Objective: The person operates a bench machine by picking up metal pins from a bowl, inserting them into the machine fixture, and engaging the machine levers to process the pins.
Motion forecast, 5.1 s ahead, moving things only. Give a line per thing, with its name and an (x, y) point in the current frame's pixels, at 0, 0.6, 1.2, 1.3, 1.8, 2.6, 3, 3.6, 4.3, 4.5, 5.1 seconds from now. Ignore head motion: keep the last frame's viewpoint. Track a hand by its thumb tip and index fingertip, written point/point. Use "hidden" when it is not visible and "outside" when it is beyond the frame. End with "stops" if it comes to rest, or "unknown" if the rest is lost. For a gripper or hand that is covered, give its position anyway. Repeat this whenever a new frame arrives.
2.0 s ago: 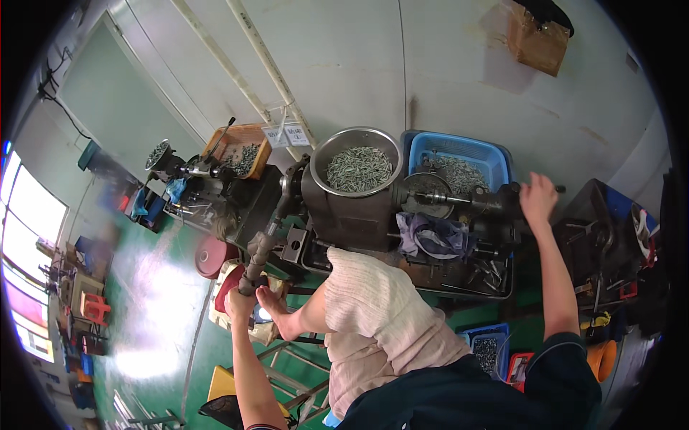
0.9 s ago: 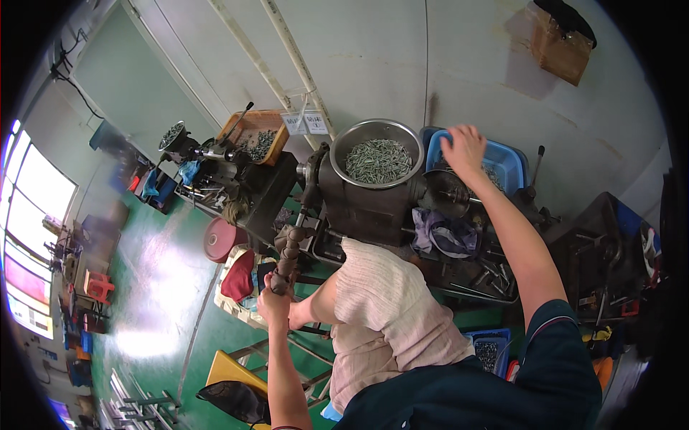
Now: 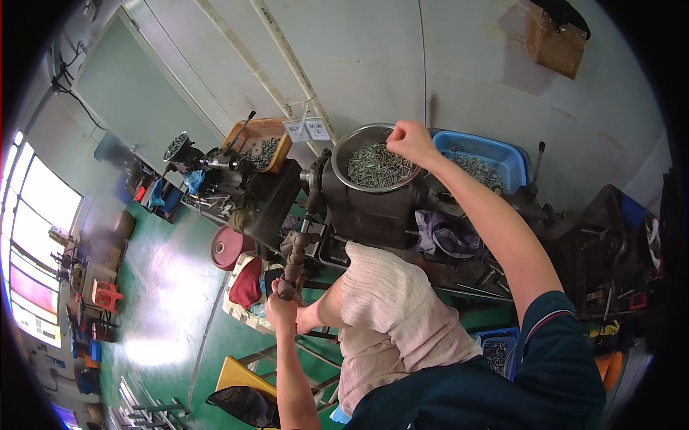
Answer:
long machine lever with wrapped grip: (298, 246) (297, 246) (297, 246) (297, 246) (279, 239) (278, 240) (279, 240) (277, 240) (296, 249) stops
thin steel feed lever with black knob: (538, 163) (538, 163) (538, 163) (538, 163) (538, 163) (553, 210) (550, 211) (553, 196) (533, 159) stops
small metal pin: (386, 144) (429, 184) (428, 188) (429, 189) (429, 189) (430, 192) (430, 192) (430, 192) (430, 190) (447, 174) hidden
left hand: (293, 292)/(280, 285) (290, 293)/(278, 286) (291, 293)/(281, 293) (292, 293)/(281, 293) (267, 284)/(257, 284) (267, 283)/(257, 285) (267, 284)/(257, 283) (265, 285)/(256, 284) (288, 294)/(280, 295) stops
right hand: (391, 145)/(395, 143) (435, 186)/(433, 183) (433, 192)/(432, 189) (433, 194)/(433, 191) (433, 192)/(434, 189) (561, 217)/(571, 226) (559, 220)/(570, 232) (551, 195)/(559, 187) (434, 192)/(433, 189) (446, 179)/(448, 175) (394, 167)/(394, 164)

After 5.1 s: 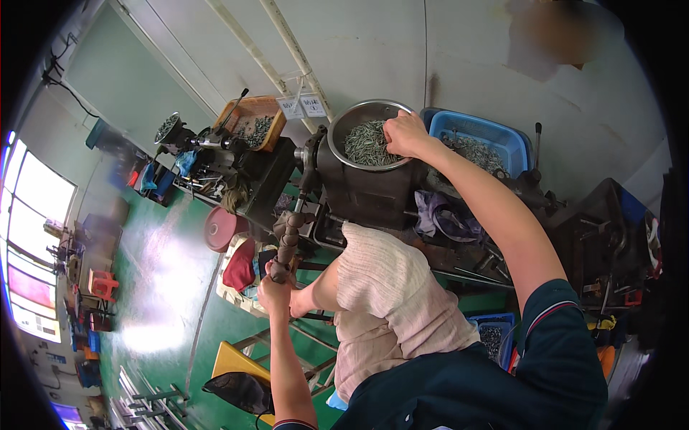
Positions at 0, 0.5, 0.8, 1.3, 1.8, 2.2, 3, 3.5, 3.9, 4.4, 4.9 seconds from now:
long machine lever with wrapped grip: (292, 229) (292, 228) (293, 228) (292, 227) (293, 226) (273, 221) (274, 221) (273, 221) (274, 219) (283, 223) (287, 225)
thin steel feed lever with black knob: (538, 144) (538, 144) (538, 144) (538, 144) (538, 144) (538, 144) (555, 200) (553, 200) (560, 185) (538, 144) (538, 144)
small metal pin: (385, 138) (426, 117) (434, 166) (431, 170) (429, 170) (430, 172) (430, 172) (430, 172) (430, 172) (430, 170) hidden
left hand: (285, 276)/(275, 278) (286, 274)/(276, 278) (287, 273)/(275, 279) (286, 275)/(275, 279) (282, 274)/(271, 278) (260, 266)/(251, 265) (261, 265)/(252, 266) (262, 264)/(252, 265) (261, 266)/(252, 266) (269, 272)/(261, 274) unknown
right hand: (394, 145)/(395, 142) (427, 122)/(430, 122) (435, 169)/(436, 166) (435, 173)/(434, 168) (432, 173)/(432, 171) (442, 160)/(445, 159) (563, 211)/(572, 223) (562, 211)/(571, 224) (559, 184)/(568, 181) (433, 169)/(433, 168) (455, 143)/(459, 138)

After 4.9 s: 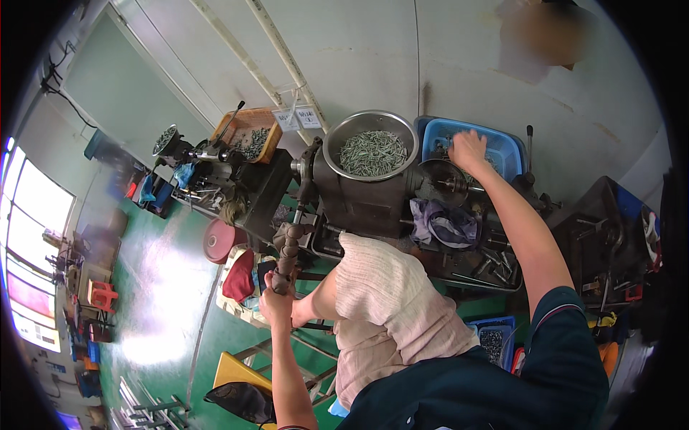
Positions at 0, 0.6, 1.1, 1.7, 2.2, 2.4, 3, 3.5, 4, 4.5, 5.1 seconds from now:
long machine lever with wrapped grip: (285, 235) (291, 238) (292, 237) (293, 237) (293, 237) (293, 237) (273, 231) (270, 232) (273, 232) (279, 236) (286, 240)
thin steel feed lever with black knob: (530, 147) (530, 147) (530, 147) (530, 147) (530, 147) (530, 147) (530, 147) (553, 196) (548, 200) (555, 188) (525, 145)
small metal pin: hidden (375, 147) (436, 150) (429, 177) (426, 178) stops
right hand: (449, 150)/(453, 145) (384, 152)/(385, 151) (434, 146)/(438, 154) (432, 180)/(431, 179) (431, 181)/(430, 179) (429, 182)/(429, 178) (467, 149)/(473, 151) (559, 202)/(568, 208) (557, 210)/(567, 222) (553, 188)/(563, 188) (429, 183)/(429, 179)

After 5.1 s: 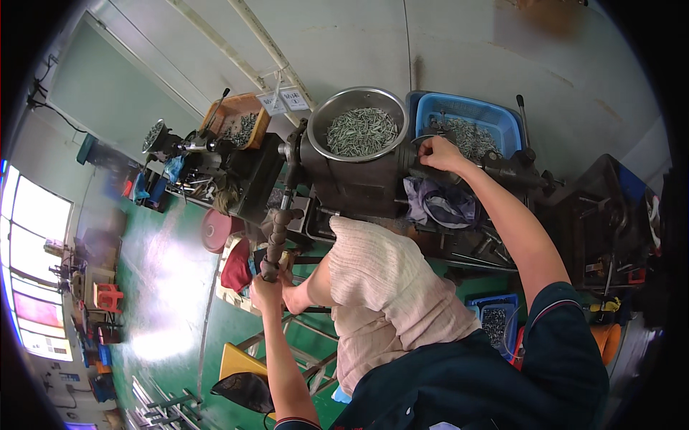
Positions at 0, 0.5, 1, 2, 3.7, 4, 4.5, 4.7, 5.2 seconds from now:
long machine lever with wrapped grip: (280, 226) (285, 227) (284, 227) (284, 226) (266, 219) (265, 218) (266, 218) (264, 220) (285, 226)
thin steel feed lever with black knob: (523, 118) (523, 118) (523, 118) (523, 118) (552, 180) (551, 179) (557, 155) (530, 124) (530, 124)
small metal pin: hidden hidden (373, 117) (420, 156) stops
left hand: (275, 276)/(267, 276) (283, 273)/(273, 279) (282, 274)/(272, 279) (283, 270)/(273, 277) (254, 267)/(247, 267) (256, 265)/(248, 267) (254, 265)/(246, 265) (254, 266)/(247, 268) (282, 273)/(273, 277)
right hand: (425, 160)/(424, 156) (413, 103)/(417, 94) (384, 123)/(382, 119) (425, 158)/(423, 153) (562, 191)/(573, 203) (561, 191)/(571, 203) (539, 150)/(551, 143) (451, 148)/(453, 143) (426, 158)/(425, 154)

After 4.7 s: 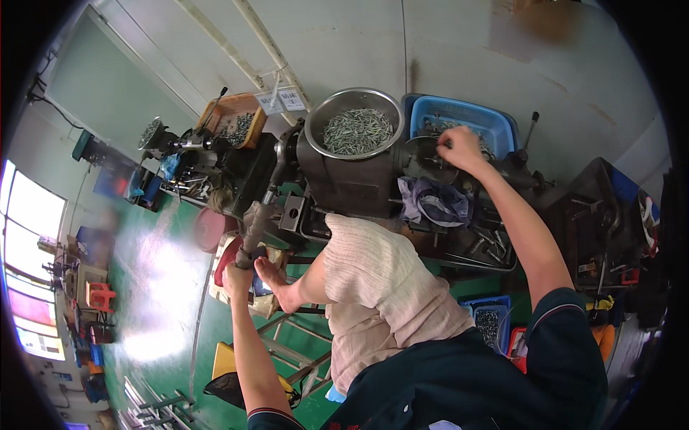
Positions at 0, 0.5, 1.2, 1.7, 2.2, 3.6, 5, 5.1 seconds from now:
long machine lever with wrapped grip: (258, 219) (279, 225) (279, 225) (277, 225) (278, 224) (261, 218) stops
thin steel feed lever with black knob: (531, 131) (531, 131) (531, 131) (531, 131) (531, 131) (543, 157) (521, 121) (521, 121)
small metal pin: hidden hidden (365, 121) (405, 103) (414, 155) stops
left hand: (248, 265)/(241, 267) (276, 272)/(266, 276) (277, 271)/(266, 276) (277, 270)/(265, 278) (276, 271)/(266, 277) (249, 266)/(241, 266) stops
right hand: (444, 149)/(446, 144) (419, 158)/(418, 155) (375, 126)/(374, 126) (408, 109)/(412, 107) (418, 159)/(416, 155) (542, 150)/(551, 155) (441, 145)/(442, 142) (423, 151)/(424, 148)

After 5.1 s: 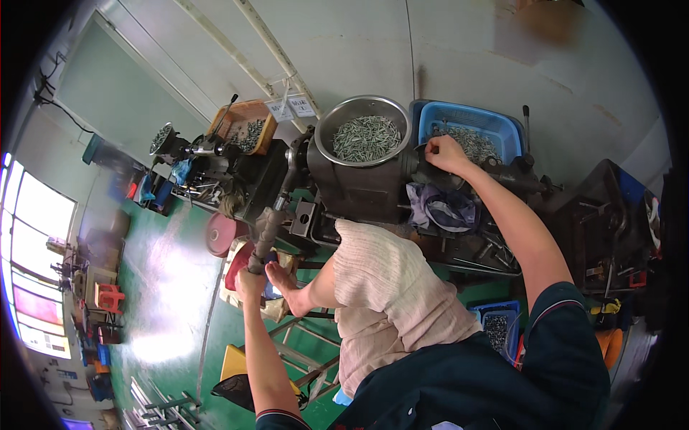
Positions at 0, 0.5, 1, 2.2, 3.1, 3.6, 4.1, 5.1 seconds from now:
long machine lever with wrapped grip: (271, 225) (289, 228) (288, 228) (289, 229) (288, 229) (269, 224) stops
thin steel feed lever with black knob: (527, 128) (527, 128) (527, 128) (527, 128) (527, 128) (527, 128) (547, 157) (547, 182)
left hand: (261, 269)/(254, 270) (286, 276)/(276, 279) (284, 276)/(275, 280) (284, 276)/(276, 280) (286, 275)/(276, 280) (259, 269)/(251, 269) stops
right hand: (431, 157)/(432, 154) (428, 162)/(428, 160) (366, 156)/(362, 129) (431, 162)/(431, 158) (425, 166)/(425, 163) (428, 161)/(428, 159) (540, 148)/(550, 154) (558, 195)/(567, 205)

